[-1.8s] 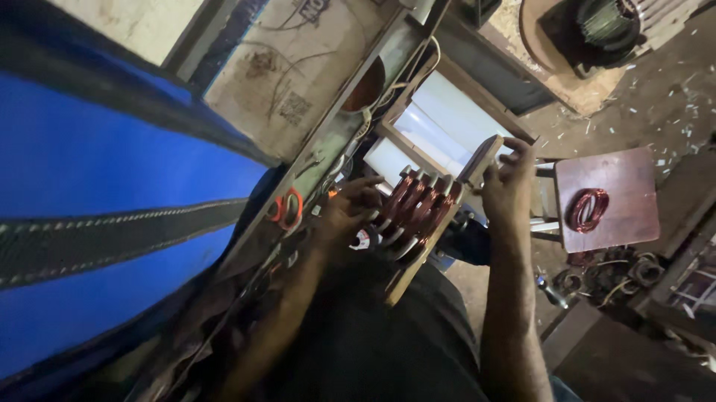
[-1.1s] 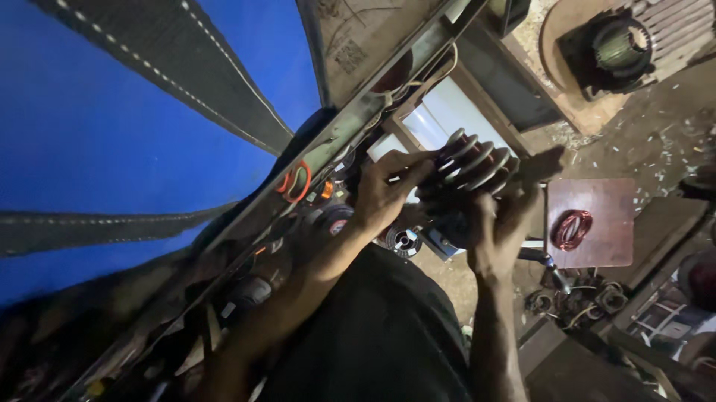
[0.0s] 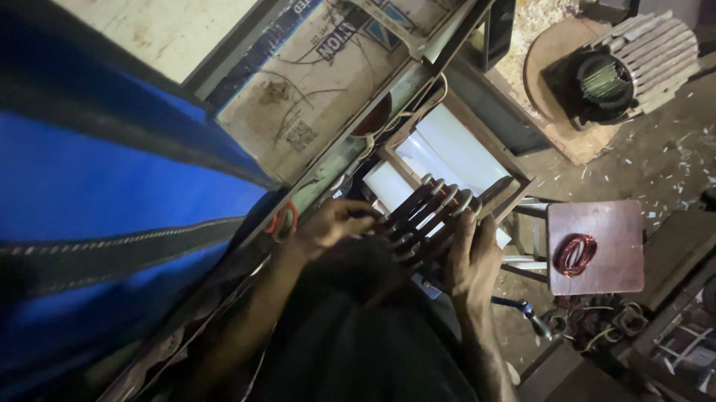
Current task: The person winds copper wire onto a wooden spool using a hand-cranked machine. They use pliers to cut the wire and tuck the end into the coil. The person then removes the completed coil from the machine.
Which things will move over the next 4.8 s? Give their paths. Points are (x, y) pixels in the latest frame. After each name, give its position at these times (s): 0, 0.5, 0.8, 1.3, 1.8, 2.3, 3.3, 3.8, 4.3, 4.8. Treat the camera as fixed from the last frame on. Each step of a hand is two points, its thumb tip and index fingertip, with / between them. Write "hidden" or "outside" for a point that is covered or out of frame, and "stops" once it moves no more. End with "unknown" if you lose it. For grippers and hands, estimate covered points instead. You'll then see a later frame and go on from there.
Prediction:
left hand: (374, 224)/(383, 219) (413, 175)/(421, 169) (407, 158)/(411, 156) (377, 121)/(379, 118) (425, 97)/(424, 96) (413, 157)/(412, 148) (322, 232)/(312, 228) (409, 188)/(410, 175) (408, 176)/(401, 169) (437, 164)/(433, 158)
right hand: (473, 212)/(467, 209) (468, 214)/(472, 200) (465, 218)/(475, 204) (466, 218)/(487, 197) (462, 214)/(487, 194) (463, 214)/(473, 201) (465, 217)/(490, 196) (468, 213)/(486, 193) (470, 211)/(481, 198) (471, 208)/(472, 193)

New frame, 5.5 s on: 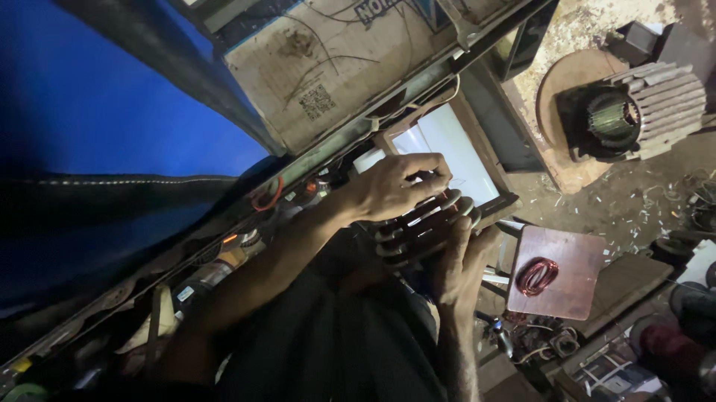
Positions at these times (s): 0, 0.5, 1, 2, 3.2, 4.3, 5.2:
left hand: (447, 184)/(446, 184) (442, 146)/(448, 151) (457, 145)/(464, 144) (332, 261)/(337, 251) (279, 240)/(279, 239) (310, 190)/(309, 182) (319, 222)/(318, 213)
right hand: (466, 219)/(494, 198) (467, 218)/(487, 204) (467, 220)/(490, 203) (470, 220)/(489, 207) (525, 176)/(539, 160) unknown

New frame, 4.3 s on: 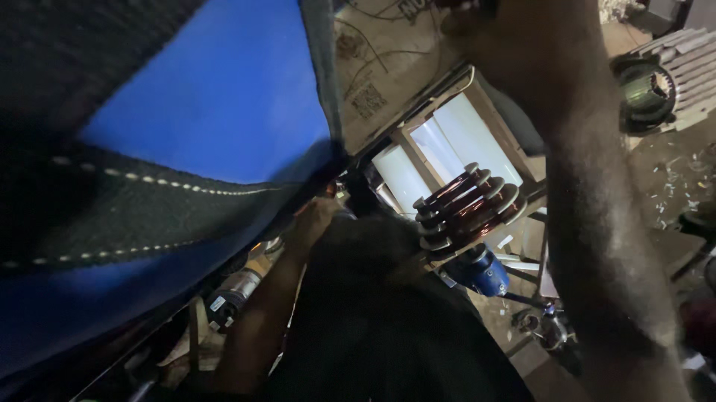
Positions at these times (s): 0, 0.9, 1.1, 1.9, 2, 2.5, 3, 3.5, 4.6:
stepped wooden spool wound with copper wire: (467, 214) (467, 214) (467, 214) (485, 219) (490, 217) (484, 212) (492, 211) (492, 211) (484, 209)
left hand: (336, 191)/(334, 183) (346, 222)/(343, 213) (357, 220)/(358, 208) (462, 235)/(472, 220) (464, 228)/(481, 218) (454, 223)/(465, 218) (473, 256)/(482, 241) (470, 228)/(463, 207) (481, 245)/(484, 228)

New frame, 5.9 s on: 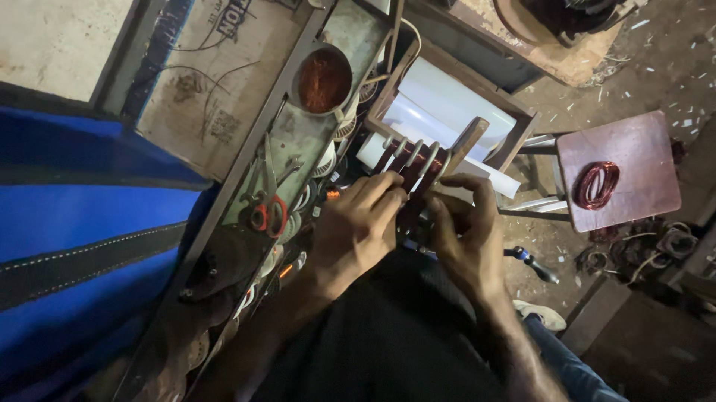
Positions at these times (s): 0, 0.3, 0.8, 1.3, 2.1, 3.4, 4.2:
left hand: (393, 203)/(396, 194) (403, 195)/(399, 185) (394, 195)/(395, 188) (404, 203)/(405, 189) (398, 195)/(398, 184) (398, 226)/(404, 218) (416, 236)/(420, 229)
right hand: (434, 203)/(445, 181) (431, 202)/(424, 195) (433, 204)/(434, 195) (429, 218)/(423, 198) (427, 219)/(465, 209) (424, 204)/(423, 191) (450, 196)/(444, 187)

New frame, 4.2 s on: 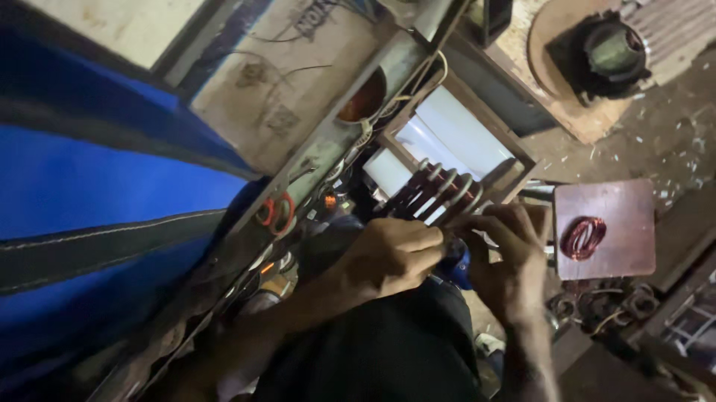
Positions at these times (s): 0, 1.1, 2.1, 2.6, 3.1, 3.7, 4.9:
stepped wooden spool wound with copper wire: (436, 199) (425, 209) (434, 213) (421, 222) (425, 207) (424, 208) (431, 209)
left hand: (431, 261)/(438, 255) (373, 191)/(377, 182) (420, 199)/(426, 187) (412, 203)/(412, 192) (412, 182)/(415, 176) (402, 187)/(411, 176) (412, 176)/(408, 171)
right hand: (470, 227)/(468, 219) (337, 36)/(321, 25) (475, 186)/(455, 169) (416, 175)/(418, 147) (422, 204)/(430, 191) (420, 206)/(428, 193) (421, 288)/(419, 273)

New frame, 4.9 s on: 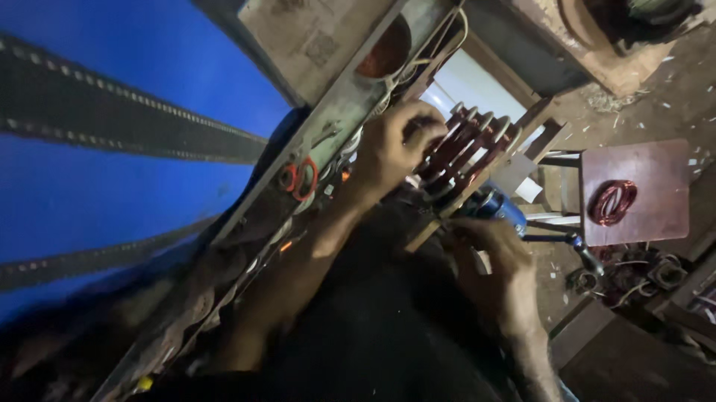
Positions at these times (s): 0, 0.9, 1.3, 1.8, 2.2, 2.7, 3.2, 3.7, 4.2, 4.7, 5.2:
stepped wooden spool wound with copper wire: (464, 156) (457, 173) (457, 173) (457, 173) (457, 173) (457, 173) (457, 173) (457, 173) (457, 173) (465, 158) (475, 151)
orange-handled scissors: (301, 173) (304, 163) (317, 177) (348, 252) (368, 253) (386, 181) (335, 200) (300, 160) stops
left hand: (442, 125)/(438, 120) (432, 107)/(432, 99) (428, 106)/(430, 104) (436, 101)/(439, 97) (426, 107)/(423, 111) (410, 115)/(413, 112) (347, 119)/(358, 130) (318, 205)/(320, 205) (424, 120)/(425, 116) (427, 156)/(431, 133) (448, 135)/(453, 124)
right hand: (454, 239)/(453, 224) (289, 203)/(278, 180) (298, 184)/(312, 171) (340, 265)/(352, 242) (366, 275)/(368, 258) (355, 189)/(364, 196) (325, 208)/(331, 208) (332, 234)/(340, 204) (578, 192)/(583, 191) (427, 259)/(410, 237) (438, 245)/(420, 223)

